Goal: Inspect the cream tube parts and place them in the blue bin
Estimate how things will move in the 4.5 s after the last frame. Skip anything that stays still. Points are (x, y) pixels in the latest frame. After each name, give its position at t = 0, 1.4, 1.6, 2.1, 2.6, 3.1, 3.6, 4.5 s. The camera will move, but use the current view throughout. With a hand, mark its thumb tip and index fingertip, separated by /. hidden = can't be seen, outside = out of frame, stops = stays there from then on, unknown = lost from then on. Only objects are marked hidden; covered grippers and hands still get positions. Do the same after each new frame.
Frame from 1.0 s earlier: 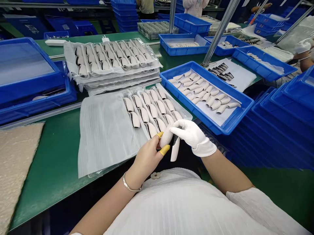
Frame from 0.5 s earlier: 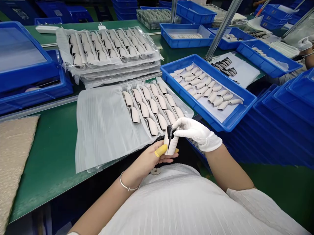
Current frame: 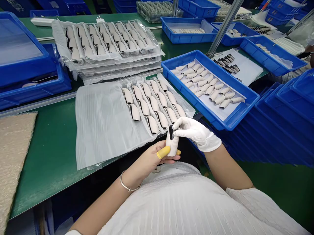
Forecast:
left hand: (173, 144)/(177, 145) (176, 146)/(174, 146) (177, 146)/(174, 148) (165, 135)/(172, 145) (161, 135)/(172, 144) (167, 138)/(168, 140) (166, 135)/(170, 137) (167, 137)/(172, 135)
right hand: (174, 133)/(174, 129) (172, 130)/(169, 129) (168, 150)/(168, 117) (167, 156)/(163, 128) (165, 159)/(162, 131) (171, 130)/(170, 123) (168, 133)/(170, 132) (172, 131)/(170, 133)

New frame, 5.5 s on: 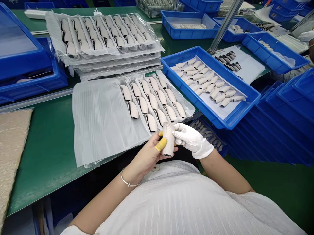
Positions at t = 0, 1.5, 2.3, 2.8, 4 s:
cream tube part with black insert: (168, 139) (170, 142) (169, 139) (167, 138) (135, 128)
white foam liner sheet: (110, 119) (110, 119) (110, 119) (110, 119) (100, 119)
left hand: (168, 137)/(169, 135) (174, 140)/(171, 138) (164, 135)/(171, 138) (162, 133)/(171, 137) (136, 147)/(136, 149)
right hand: (172, 131)/(171, 132) (171, 125)/(170, 133) (166, 138)/(167, 118) (171, 124)/(170, 128) (132, 117)/(141, 118)

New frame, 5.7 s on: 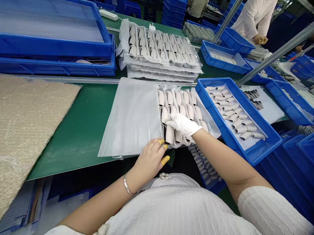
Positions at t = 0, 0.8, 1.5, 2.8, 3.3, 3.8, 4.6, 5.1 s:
cream tube part with black insert: hidden hidden hidden hidden hidden (199, 132) (190, 150) (189, 152)
left hand: (166, 156)/(168, 149) (163, 157)/(165, 149) (159, 154)/(155, 145) unknown
right hand: (167, 123)/(169, 123) (164, 124)/(165, 122) (157, 100)/(156, 99) unknown

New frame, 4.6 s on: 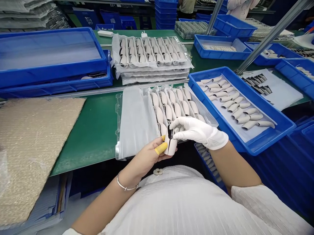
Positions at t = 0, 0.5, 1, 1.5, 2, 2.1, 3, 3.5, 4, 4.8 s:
cream tube part with black insert: (171, 142) (170, 144) (165, 139) (166, 136) (162, 138) (164, 137) (169, 142) (169, 143) (168, 141) (167, 141)
left hand: (170, 142)/(176, 139) (172, 145)/(176, 143) (172, 144)/(168, 145) (162, 133)/(167, 142) (157, 135)/(168, 141) (159, 136)/(166, 137) (170, 140)/(165, 140) (171, 144)/(163, 141) (164, 138)/(175, 145) (160, 139)/(172, 143)
right hand: (172, 137)/(170, 130) (171, 138)/(172, 133) (163, 159)/(161, 125) (161, 153)/(160, 121) (164, 164)/(160, 127) (163, 162)/(159, 126) (170, 128)/(172, 128) (167, 130)/(170, 132) (173, 122)/(169, 127) (174, 120)/(170, 125)

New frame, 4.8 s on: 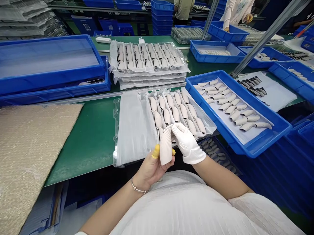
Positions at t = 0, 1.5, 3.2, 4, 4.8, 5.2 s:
cream tube part with black insert: (166, 146) (160, 143) (145, 105) stops
left hand: (159, 145)/(171, 148) (153, 138)/(163, 144) (131, 134)/(140, 134) (130, 132)/(139, 133) (131, 130)/(139, 132) (134, 133)/(141, 135)
right hand: (172, 125)/(168, 129) (163, 127)/(162, 132) (141, 100)/(144, 100) (138, 101)/(141, 99) unknown

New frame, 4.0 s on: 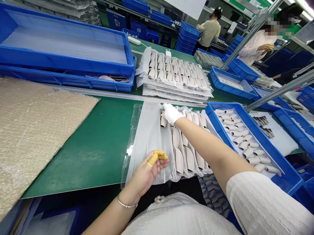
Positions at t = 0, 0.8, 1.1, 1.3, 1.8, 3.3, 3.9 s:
cream tube part with black insert: hidden hidden hidden hidden (213, 158) (209, 191) (206, 182)
left hand: (156, 152)/(163, 154) (164, 153)/(166, 154) (166, 158)/(168, 159) (164, 161)/(167, 162) (200, 173)/(196, 155) (216, 198)/(203, 196) (204, 179)/(204, 180)

